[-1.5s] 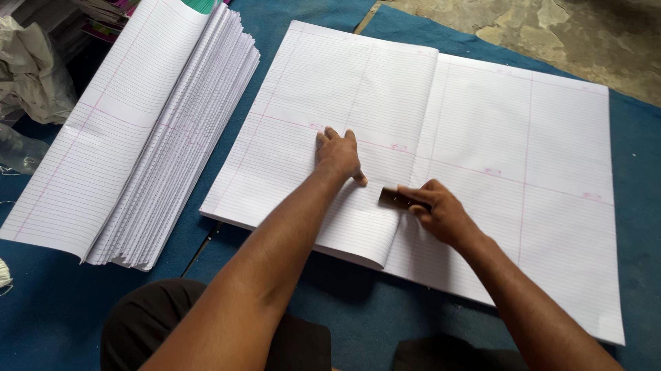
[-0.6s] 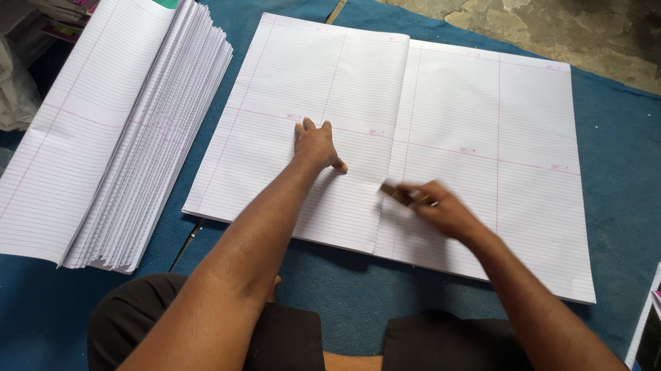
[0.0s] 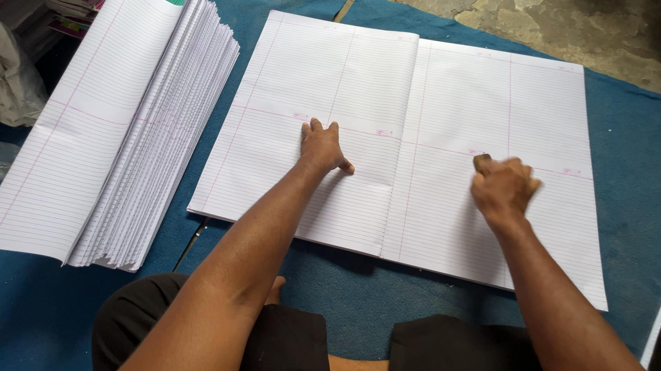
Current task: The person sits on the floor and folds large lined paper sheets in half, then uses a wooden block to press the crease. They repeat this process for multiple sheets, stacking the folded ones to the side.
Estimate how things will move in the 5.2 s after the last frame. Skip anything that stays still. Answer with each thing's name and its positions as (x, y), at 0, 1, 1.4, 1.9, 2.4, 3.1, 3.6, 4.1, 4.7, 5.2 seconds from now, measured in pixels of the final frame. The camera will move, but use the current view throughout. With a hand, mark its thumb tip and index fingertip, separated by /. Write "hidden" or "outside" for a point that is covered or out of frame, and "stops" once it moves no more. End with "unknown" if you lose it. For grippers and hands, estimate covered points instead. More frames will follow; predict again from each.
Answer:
wooden block: (487, 177) (498, 190) (498, 190) (498, 190) (498, 190) (498, 190) (498, 190) (498, 190) (498, 190) (493, 184)
folded bunch of lined paper sheets: (314, 124) (322, 124) (357, 134) (355, 131) (343, 125) (318, 122) (319, 122) (325, 123) stops
left hand: (355, 172)/(333, 123) (318, 140)/(305, 133) (276, 139)/(259, 135) (281, 139)/(275, 134) (274, 132)/(274, 132) (280, 135)/(274, 134) (281, 134)/(275, 134) (280, 128)/(284, 123) (306, 151)/(317, 129) (311, 163)/(329, 119)
right hand: (480, 183)/(479, 175) (404, 136)/(404, 148) (441, 144)/(441, 153) (404, 128)/(407, 128) (353, 150)/(376, 117) (311, 140)/(335, 116) (308, 147)/(334, 120) (314, 144)/(337, 118) (457, 165)/(479, 146) (490, 197)/(504, 189)

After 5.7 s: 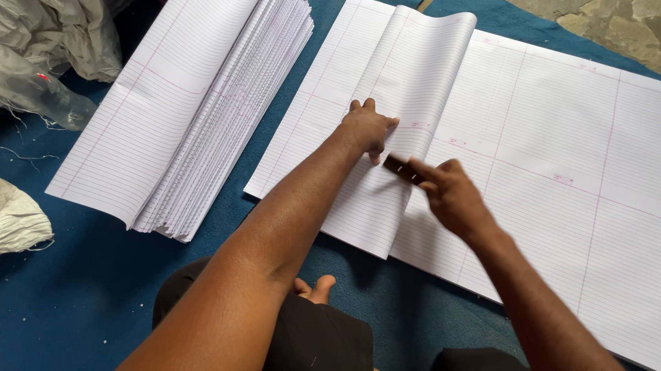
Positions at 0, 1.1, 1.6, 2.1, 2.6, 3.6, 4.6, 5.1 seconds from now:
wooden block: (413, 175) (455, 59) (474, 29) (460, 57) (429, 140) (401, 266) outside outside
folded bunch of lined paper sheets: (398, 126) (394, 128) (394, 128) (398, 128) (397, 134) (392, 129) (388, 124) (382, 124)
left hand: (375, 165)/(399, 121) (372, 166)/(394, 121) (372, 164)/(395, 120) (373, 168)/(396, 122) (372, 169)/(395, 122) (370, 161)/(373, 132) (416, 193)/(399, 147) (399, 176)/(394, 139)
right hand: (421, 185)/(411, 166) (458, 78)/(462, 57) (475, 47)/(484, 25) (461, 79)/(466, 59) (429, 153)/(426, 131) (401, 264)/(384, 244) outside outside

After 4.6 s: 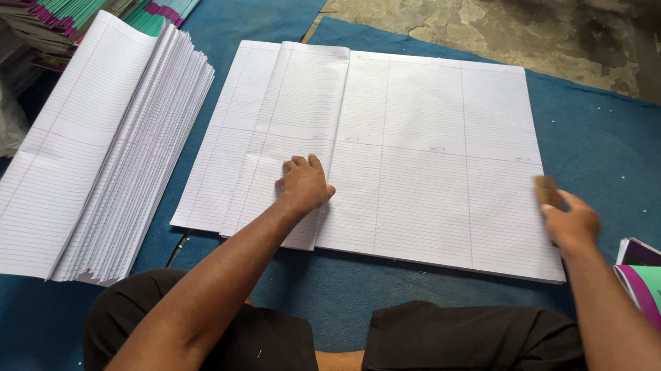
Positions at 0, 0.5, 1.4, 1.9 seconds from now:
wooden block: (550, 202) (579, 219) (578, 232) (578, 232)
folded bunch of lined paper sheets: (293, 138) (291, 140) (356, 124) (328, 148)
left hand: (331, 190)/(310, 155) (316, 180)/(306, 150) (324, 125)/(329, 112) (295, 161)/(284, 155)
right hand: (545, 209)/(561, 193) (571, 229)/(586, 213) (395, 146)/(384, 161) (344, 186)/(357, 177)

